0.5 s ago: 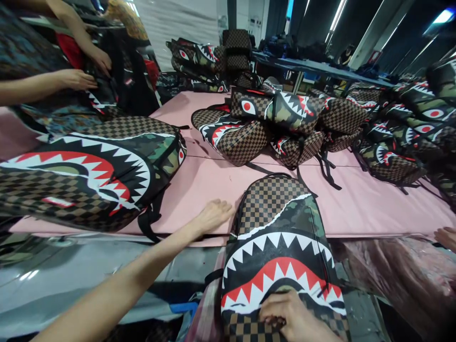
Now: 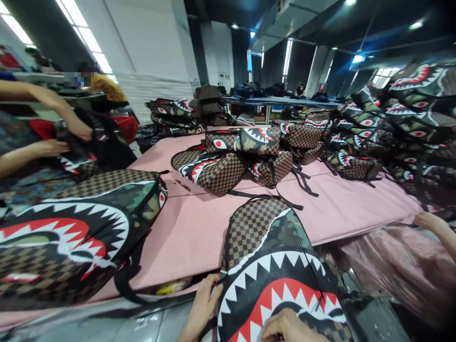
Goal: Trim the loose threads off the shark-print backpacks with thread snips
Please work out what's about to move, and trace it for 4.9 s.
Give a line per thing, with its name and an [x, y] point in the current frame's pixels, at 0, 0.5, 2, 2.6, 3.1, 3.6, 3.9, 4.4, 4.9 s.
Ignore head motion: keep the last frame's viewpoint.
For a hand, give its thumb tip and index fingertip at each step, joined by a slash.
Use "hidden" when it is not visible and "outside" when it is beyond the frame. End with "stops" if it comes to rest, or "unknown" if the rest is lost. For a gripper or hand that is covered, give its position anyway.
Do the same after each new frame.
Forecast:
shark-print backpack: [278, 280] [274, 291] [253, 331] [244, 298] [240, 305] [237, 313] [235, 308] [236, 304] [238, 309]
thread snips: [276, 337] [312, 304] [281, 283] hidden hidden outside outside outside outside
left hand: [222, 279]/[222, 282] [234, 296]/[214, 305] [243, 340]/[247, 300] outside outside outside outside outside outside
right hand: outside [293, 306]/[280, 308] [273, 321]/[275, 297] outside outside outside outside outside outside

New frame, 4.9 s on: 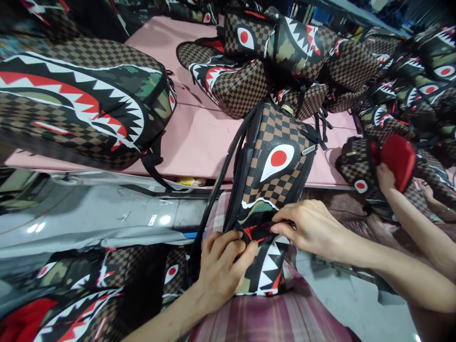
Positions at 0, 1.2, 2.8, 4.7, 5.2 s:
shark-print backpack: [265, 198] [266, 198] [266, 197] [286, 202] [247, 210]
thread snips: [279, 224] [276, 220] [267, 224] [307, 209] [312, 179]
left hand: [247, 249]/[257, 246] [247, 247]/[257, 244] [247, 247]/[257, 244] [308, 210]/[303, 217] [208, 185]/[209, 192]
right hand: [274, 226]/[274, 225] [274, 226]/[279, 222] [276, 219]/[279, 221] [320, 190]/[300, 200] [306, 178]/[299, 181]

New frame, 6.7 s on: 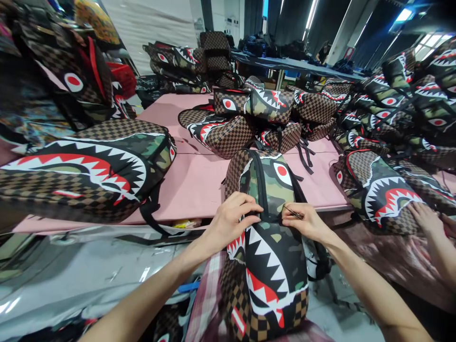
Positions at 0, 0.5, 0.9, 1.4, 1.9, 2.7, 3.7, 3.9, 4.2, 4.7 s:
shark-print backpack: [267, 242] [261, 242] [259, 241] [262, 232] [255, 230] [257, 226] [256, 223] [256, 224] [253, 225] [252, 232]
thread snips: [294, 214] [289, 229] [281, 229] [285, 248] [281, 272] hidden hidden [278, 281] [277, 278] [279, 273]
left hand: [259, 215]/[264, 212] [273, 224]/[266, 207] [265, 212]/[259, 202] [249, 248]/[254, 246] [243, 286]/[256, 286] [259, 302]/[269, 296] [255, 298]/[267, 293] [256, 299]/[267, 293] [253, 296]/[264, 291] [252, 269]/[253, 276]
right hand: [280, 221]/[287, 225] [279, 236]/[283, 234] [268, 239]/[277, 239] [280, 247]/[280, 248] [290, 278]/[281, 284] [289, 272]/[298, 281] [283, 267]/[291, 273] [286, 268]/[294, 274] stops

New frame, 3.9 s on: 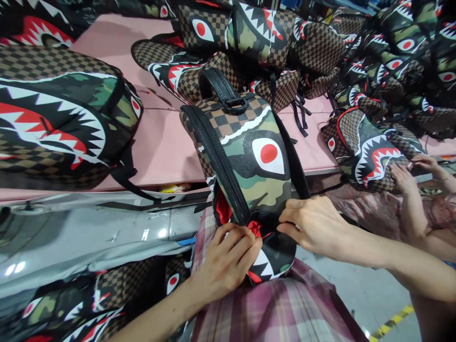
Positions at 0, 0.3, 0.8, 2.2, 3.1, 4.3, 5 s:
shark-print backpack: [248, 182] [245, 184] [244, 191] [252, 192] [278, 109] [264, 124] [274, 97]
thread snips: [272, 233] [271, 230] [274, 226] [273, 188] [297, 180] outside [370, 67]
left hand: [251, 249]/[262, 243] [248, 246]/[258, 241] [246, 224]/[247, 230] [200, 109]/[191, 112] [246, 113]/[233, 138] [242, 156]/[232, 172] [325, 101]/[331, 42]
right hand: [280, 221]/[288, 226] [281, 219]/[288, 224] [283, 220]/[290, 225] [268, 187]/[261, 186] [296, 171]/[283, 174] outside [364, 63]/[361, 62]

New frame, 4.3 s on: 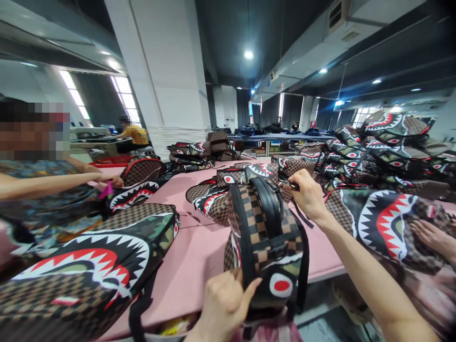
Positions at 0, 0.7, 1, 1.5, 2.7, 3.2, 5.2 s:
shark-print backpack: [264, 249] [264, 244] [270, 249] [276, 266] [270, 255] [271, 257] [267, 255]
thread snips: [292, 186] [307, 215] [304, 218] [307, 201] [271, 182] [265, 195] [294, 229]
left hand: [251, 280]/[246, 295] [290, 237]/[282, 216] [280, 234]/[281, 219] [280, 262]/[281, 238] [270, 245]/[269, 217] [277, 251]/[268, 237] unknown
right hand: [289, 185]/[289, 184] [304, 213]/[301, 214] [306, 216]/[304, 218] [300, 204]/[290, 206] [263, 202]/[251, 197] [257, 198]/[261, 206] [281, 231]/[292, 240]

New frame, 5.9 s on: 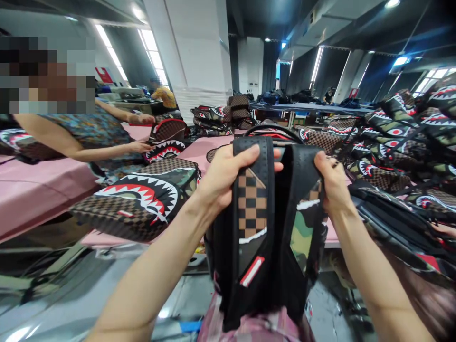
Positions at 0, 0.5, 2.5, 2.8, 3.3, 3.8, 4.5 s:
shark-print backpack: [267, 228] [259, 237] stops
thread snips: [333, 163] [278, 229] [286, 251] [286, 249] [290, 252] [293, 249] [299, 240]
left hand: [263, 153]/[270, 154] [249, 229]/[258, 233] [237, 244]/[253, 244] [242, 243]/[250, 242] [272, 238]/[270, 233] [277, 237]/[278, 239] [281, 238]/[279, 235]
right hand: [312, 156]/[307, 168] [269, 230]/[272, 240] [276, 257]/[276, 259] [275, 256]/[271, 254] [277, 252]/[274, 250] [283, 249]/[280, 255] [290, 239]/[289, 240]

